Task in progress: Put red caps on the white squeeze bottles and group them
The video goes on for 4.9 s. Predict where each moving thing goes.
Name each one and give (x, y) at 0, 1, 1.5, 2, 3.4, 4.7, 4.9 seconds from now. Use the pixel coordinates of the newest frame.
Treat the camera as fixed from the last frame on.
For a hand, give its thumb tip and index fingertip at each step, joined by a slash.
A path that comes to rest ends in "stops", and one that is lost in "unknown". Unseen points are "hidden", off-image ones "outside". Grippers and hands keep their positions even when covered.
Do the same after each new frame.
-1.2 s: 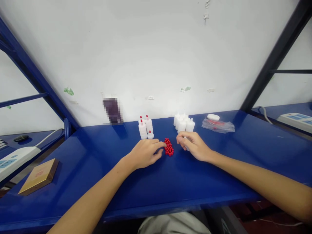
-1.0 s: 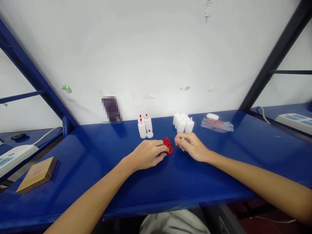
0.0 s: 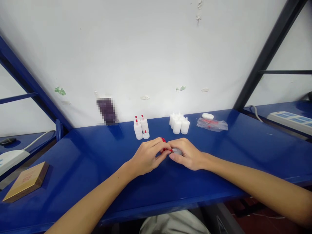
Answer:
white squeeze bottle top: (177, 151) (173, 148) (146, 130) (147, 132) stops
white squeeze bottle top: hidden hidden (184, 142) (182, 142) (179, 153) (167, 145) (142, 128)
small red cap: (172, 151) (167, 148) (153, 135) (145, 128) (145, 129) (145, 129) hidden
small red cap: hidden hidden hidden hidden (173, 152) (162, 142) (157, 137)
left hand: (168, 152)/(170, 150) (167, 151)/(169, 150) (143, 131)/(144, 128) (146, 132)/(147, 128) (171, 154)/(173, 152) (163, 144)/(162, 143) (143, 127)/(142, 127)
right hand: (168, 155)/(172, 156) (167, 149)/(168, 152) (170, 147)/(175, 147) (172, 144)/(174, 148) (171, 158)/(170, 159) (170, 144)/(173, 148) (184, 125)/(191, 128)

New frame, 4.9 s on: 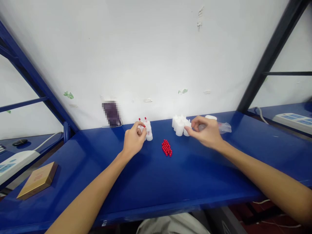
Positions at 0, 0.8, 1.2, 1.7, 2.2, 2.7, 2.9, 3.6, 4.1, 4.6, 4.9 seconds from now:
white squeeze bottle: (187, 129) (187, 129) (186, 127) (189, 130) (184, 142) (181, 145) (177, 143) (178, 148) (178, 149) (179, 148) (179, 147)
white squeeze bottle top: hidden hidden hidden hidden hidden hidden hidden hidden hidden (154, 130) (146, 128)
small red cap: (160, 139) (147, 128) (147, 128) (147, 128) (147, 128) (147, 128) (147, 128) (147, 128) (147, 128) hidden hidden
small red cap: hidden hidden hidden hidden hidden (170, 149) (168, 143) hidden hidden (151, 130) (150, 129)
left hand: (146, 129)/(145, 129) (157, 139)/(159, 138) (165, 156)/(169, 155) (165, 156)/(171, 155) (168, 157)/(170, 158) (168, 151)/(169, 150) (166, 146)/(168, 144) (169, 153)/(172, 151) (169, 154)/(173, 151) (154, 134)/(153, 133) (146, 127)/(146, 126)
right hand: (187, 127)/(193, 130) (191, 114)/(187, 111) (188, 118)/(186, 116) (190, 121)/(187, 120) (179, 136)/(177, 137) (172, 144)/(174, 147) (170, 145)/(170, 147) (168, 152)/(175, 155) (168, 152)/(171, 157) (172, 141)/(180, 151) (170, 144)/(178, 153)

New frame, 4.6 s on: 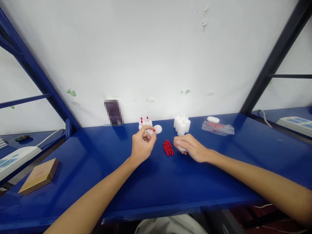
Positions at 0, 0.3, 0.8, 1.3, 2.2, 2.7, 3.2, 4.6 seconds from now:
white squeeze bottle top: (157, 129) (149, 127) (151, 128) stops
small red cap: (154, 130) (153, 129) (152, 127) stops
left hand: (157, 133)/(155, 133) (148, 127)/(148, 125) (150, 126)/(150, 125) (165, 150)/(168, 148) (166, 155)/(170, 155) (166, 156)/(169, 156) (169, 148)/(170, 146) (175, 152)/(178, 149)
right hand: (175, 142)/(183, 152) (172, 144)/(181, 153) (172, 146)/(179, 154) (176, 136)/(179, 147) (174, 137)/(176, 147) (173, 138)/(174, 146) (175, 137)/(175, 149) (173, 147)/(174, 157)

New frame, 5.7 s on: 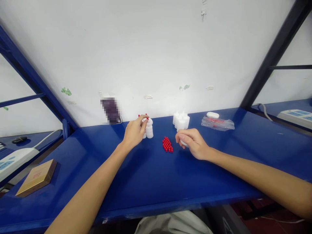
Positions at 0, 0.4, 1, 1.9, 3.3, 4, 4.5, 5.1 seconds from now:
small red cap: hidden hidden hidden (172, 143) hidden (143, 136) stops
left hand: (147, 121)/(150, 118) (150, 124)/(152, 120) (170, 152)/(173, 150) (171, 145)/(173, 145) (174, 149)/(176, 149) (143, 137)/(144, 138) (166, 154)/(170, 152) (169, 151)/(171, 151)
right hand: (178, 134)/(179, 144) (177, 135)/(178, 145) (175, 134)/(177, 146) (175, 136)/(179, 150) (171, 146)/(173, 153) (178, 140)/(176, 140) (176, 134)/(172, 140) (176, 134)/(177, 143)

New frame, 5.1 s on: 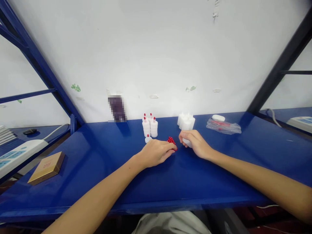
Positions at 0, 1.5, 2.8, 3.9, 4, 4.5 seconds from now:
white squeeze bottle top: hidden (160, 138) (149, 137) stops
small red cap: hidden (157, 132) (148, 133) stops
left hand: (173, 151)/(176, 151) (159, 137)/(158, 137) (175, 153)/(176, 148) (182, 157)/(182, 155) stops
right hand: (182, 134)/(182, 143) (177, 140)/(178, 145) (177, 150)/(178, 150) (176, 155)/(176, 153) (177, 155)/(179, 153) (178, 154)/(179, 153)

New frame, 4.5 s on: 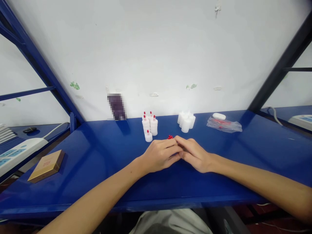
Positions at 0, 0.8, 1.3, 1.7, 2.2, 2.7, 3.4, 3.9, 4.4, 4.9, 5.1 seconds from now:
white squeeze bottle: hidden hidden hidden (194, 152) hidden hidden hidden (181, 143) (148, 126) stops
small red cap: hidden hidden hidden (177, 147) hidden hidden hidden hidden hidden (146, 122) (146, 125)
left hand: (181, 154)/(182, 153) (148, 129)/(147, 128) (170, 148)/(173, 145) (173, 149)/(177, 145) (179, 156)/(181, 155) (179, 153)/(182, 153) (177, 152)/(181, 151) (174, 145)/(178, 145) (148, 122)/(145, 124) (149, 124)/(147, 124) (164, 140)/(164, 139)
right hand: (178, 153)/(179, 152) (178, 141)/(182, 146) (179, 148)/(178, 148) (176, 147)/(177, 146) (176, 152)/(173, 153) (176, 151)/(171, 148) (175, 149)/(170, 143) (179, 147)/(173, 138) (189, 114)/(193, 108) (187, 120)/(187, 114) (185, 123)/(185, 117)

